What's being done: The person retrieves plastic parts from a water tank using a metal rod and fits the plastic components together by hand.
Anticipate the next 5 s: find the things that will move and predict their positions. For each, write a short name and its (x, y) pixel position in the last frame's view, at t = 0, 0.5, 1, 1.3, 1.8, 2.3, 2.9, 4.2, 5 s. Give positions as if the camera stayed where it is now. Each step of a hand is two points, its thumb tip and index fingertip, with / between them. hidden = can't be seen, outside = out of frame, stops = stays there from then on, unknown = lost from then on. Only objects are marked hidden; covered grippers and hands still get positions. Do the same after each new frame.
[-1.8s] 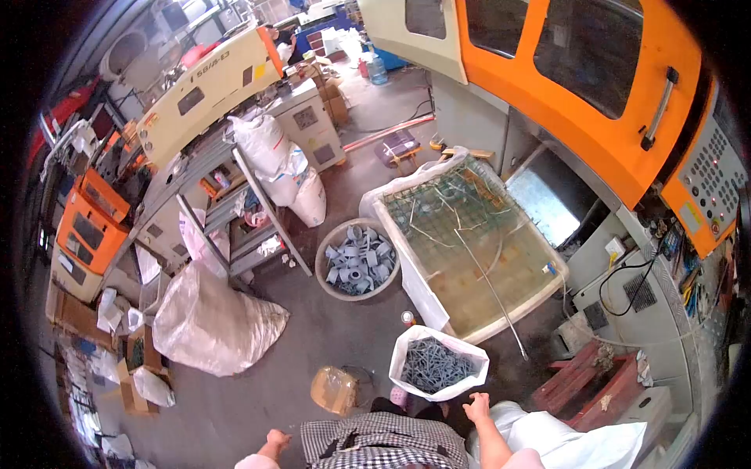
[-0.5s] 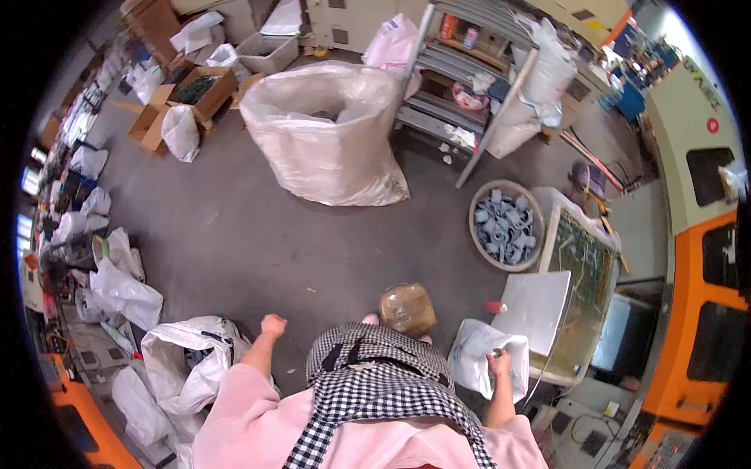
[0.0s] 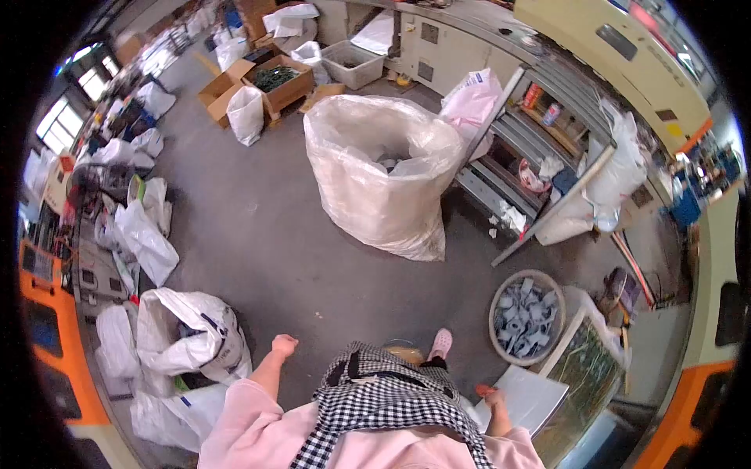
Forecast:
large translucent plastic-lined sack: (381, 174) (381, 174) (381, 173) (377, 203) (375, 197) (371, 194) (387, 181) stops
left hand: (299, 343)/(295, 344) (351, 280)/(346, 277) (395, 188)/(387, 183) (388, 226)/(381, 224) (407, 199)/(401, 190) (402, 219)/(396, 211) (449, 229)/(452, 211) (475, 300)/(475, 292) (489, 315)/(494, 306)
right hand: (485, 384)/(489, 382) (503, 254)/(507, 249) (429, 159)/(425, 151) (434, 209)/(440, 193) (437, 196)/(443, 185) (433, 192)/(436, 183) (500, 304)/(504, 300) (492, 341)/(497, 337) (482, 330)/(488, 330)

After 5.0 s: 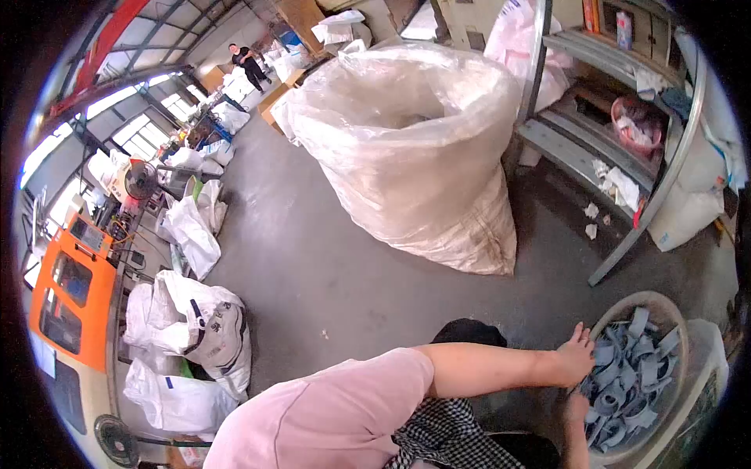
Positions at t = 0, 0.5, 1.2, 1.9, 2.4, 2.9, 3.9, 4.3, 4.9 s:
large translucent plastic-lined sack: (411, 152) (411, 152) (411, 152) (411, 152) (414, 147) (411, 145) (376, 162) (382, 159) (487, 214)
round basin of gray plastic parts: (630, 378) (600, 383) stops
left hand: (573, 379)/(587, 357) (566, 356)/(576, 337) (556, 324)/(569, 285) (396, 130)/(385, 100) (427, 221)/(433, 198) (419, 221)/(422, 175) (433, 255)/(433, 190) (420, 130)/(396, 88) (579, 359)/(586, 336)
right hand: (560, 397)/(569, 398) (534, 408)/(537, 407) (537, 410)/(537, 410) (535, 269)/(538, 259) (449, 210)/(464, 182) (531, 278)/(534, 249) (540, 441)/(560, 429) (524, 442)/(539, 436) (576, 428)/(593, 424)

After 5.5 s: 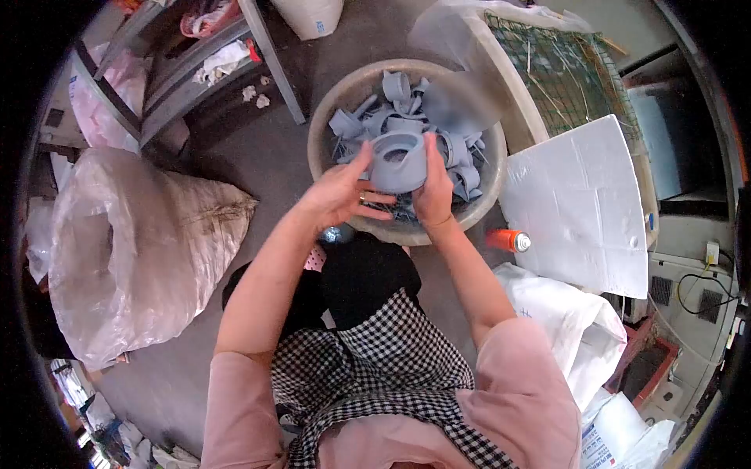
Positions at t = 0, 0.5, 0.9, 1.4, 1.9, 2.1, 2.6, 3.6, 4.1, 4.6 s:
gray plastic ring with handle: (397, 162) (368, 146) (380, 153) (372, 160) (391, 167) (388, 166) (268, 187) (140, 301) (136, 315) (129, 310)
left hand: (368, 147)/(371, 170) (353, 165)/(354, 126) (363, 167)/(369, 132) (352, 179)/(357, 133) (351, 184)/(369, 144) (345, 187)/(362, 146) (251, 219)/(223, 175) (133, 313)/(138, 292) (133, 330)/(144, 309) (123, 322)/(131, 303)
right hand: (424, 171)/(432, 134) (426, 151)/(442, 120) (445, 131)/(450, 96) (432, 90)/(416, 86) (468, 96)/(454, 110) (474, 96)/(459, 111) (455, 127)/(432, 129) (437, 162)/(429, 167) (446, 162)/(438, 168) (442, 179)/(436, 182)

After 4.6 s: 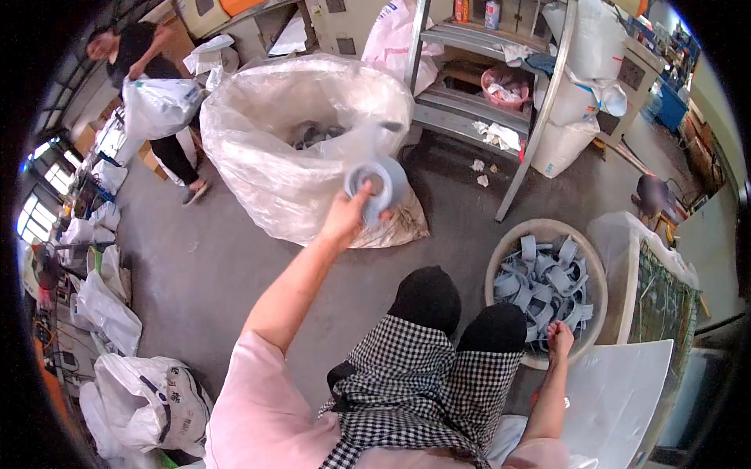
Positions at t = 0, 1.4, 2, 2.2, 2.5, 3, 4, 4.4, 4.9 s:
gray plastic ring with handle: hidden (564, 306) (588, 287) (588, 287) (587, 291) (570, 296) (579, 250) (549, 230) (580, 275)
gray plastic ring with handle: hidden (557, 291) (557, 291) (557, 291) (557, 291) (557, 291) (526, 283) (553, 296) (594, 313)
left hand: (367, 182)/(375, 182) (546, 252)/(545, 240) (565, 275)/(562, 270) (563, 275)/(563, 268) (562, 274)/(562, 266) (555, 284)/(559, 275) (561, 246)/(550, 253) (554, 229)/(547, 232) (571, 286)/(567, 290)
right hand: (562, 321)/(556, 321) (558, 325)/(577, 314) (591, 317)/(616, 301) (608, 304)/(614, 291) (612, 307)/(607, 285) (573, 300)/(576, 297) (509, 282)/(528, 289) (557, 301)/(552, 293) (598, 312)/(584, 298)

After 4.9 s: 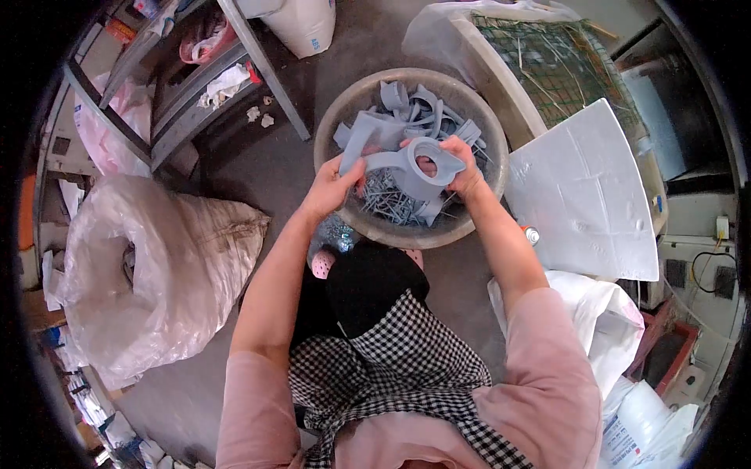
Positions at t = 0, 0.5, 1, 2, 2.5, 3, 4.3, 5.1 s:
white foam board: (584, 197) (584, 197) (584, 197) (584, 197) (584, 197) (584, 197) (564, 201) (566, 205)
long metal rod: hidden hidden hidden hidden (662, 364) (662, 364) (625, 203) (675, 295)
gray plastic ring with handle: (370, 135) (366, 143) (347, 150) hidden hidden hidden hidden hidden
gray plastic ring with handle: (422, 168) (419, 188) (438, 104) (396, 132) (514, 228) (721, 238) (604, 190) (604, 190)
gray plastic ring with handle: hidden hidden hidden hidden (639, 182) (639, 182) (639, 182) (674, 204)
left hand: (366, 161)/(375, 162) (386, 169)/(381, 174) (333, 144)/(356, 154) (144, 205)/(141, 191) (338, 164)/(398, 164) (633, 212)/(669, 198) (609, 217)/(619, 212) (606, 218)/(614, 216)
right hand: (446, 142)/(411, 146) (392, 146)/(384, 133) (467, 103)/(448, 100) (433, 121)/(419, 115) (511, 180)/(481, 163) (708, 224)/(700, 227) (628, 263)/(633, 255) (675, 340)/(679, 329)

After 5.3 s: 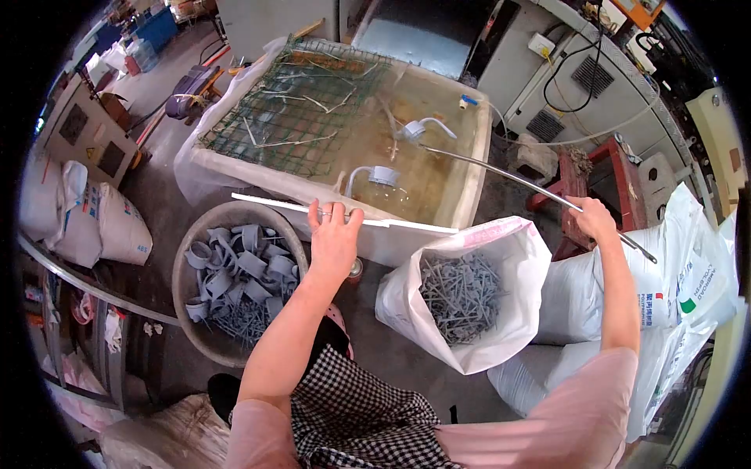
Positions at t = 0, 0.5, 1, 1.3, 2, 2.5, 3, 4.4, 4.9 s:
white foam board: (350, 225) (347, 225) (343, 220) (345, 225) (346, 230) (339, 225) (344, 230) (348, 217) (333, 215)
long metal rod: (546, 192) (477, 167) (462, 152) (534, 177) (489, 202) (449, 174) (492, 210) (498, 165) (395, 157)
gray plastic ring with handle: (380, 176) (380, 176) (380, 176) (380, 176) (367, 161) (350, 159) (355, 166) hidden hidden
gray plastic ring with handle: (415, 129) (378, 118) hidden hidden hidden hidden hidden hidden hidden
left hand: (349, 226)/(355, 216) (346, 225)/(353, 216) (347, 226)/(353, 216) (347, 228)/(353, 218) (345, 234)/(351, 222) (340, 232)/(349, 219) (345, 233)/(352, 225) (346, 224)/(354, 205) (337, 215)/(348, 182)
right hand: (571, 211)/(567, 198) (507, 188)/(505, 181) (482, 164)/(479, 155) (590, 201)/(582, 189) (513, 214)/(511, 206) (471, 182)/(467, 175) (527, 227)/(523, 217) (567, 180)/(569, 173) (480, 183)/(477, 177)

